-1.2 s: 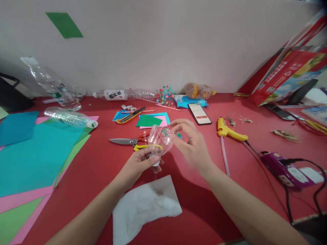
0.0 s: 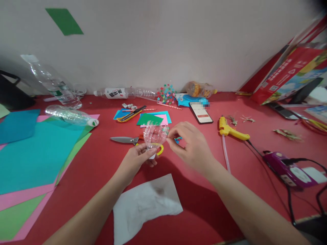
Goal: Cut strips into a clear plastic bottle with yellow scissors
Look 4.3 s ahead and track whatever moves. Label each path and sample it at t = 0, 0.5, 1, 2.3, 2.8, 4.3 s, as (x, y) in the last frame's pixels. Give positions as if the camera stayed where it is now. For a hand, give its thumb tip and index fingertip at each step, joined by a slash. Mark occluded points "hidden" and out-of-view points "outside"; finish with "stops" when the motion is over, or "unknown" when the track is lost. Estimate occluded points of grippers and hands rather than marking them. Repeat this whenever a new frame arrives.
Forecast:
left hand: (157, 148)/(157, 150) (160, 151)/(161, 152) (160, 150)/(160, 151) (157, 148)/(162, 151) (156, 147)/(161, 150) (162, 156)/(165, 149)
right hand: (169, 138)/(170, 142) (170, 135)/(167, 135) (173, 133)/(168, 126) (161, 145)/(159, 149) (159, 146)/(157, 151) (173, 132)/(168, 131)

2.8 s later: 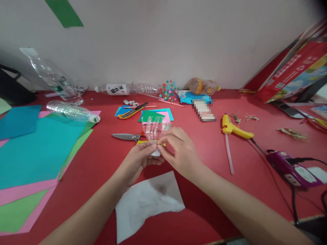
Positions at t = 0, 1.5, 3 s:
clear plastic bottle top cut into strips: (156, 135) (162, 139) (156, 137)
left hand: (158, 144)/(163, 147) (164, 153)/(167, 146) (161, 147)/(165, 151)
right hand: (162, 143)/(159, 148) (176, 129)/(171, 127) (171, 134)/(172, 136)

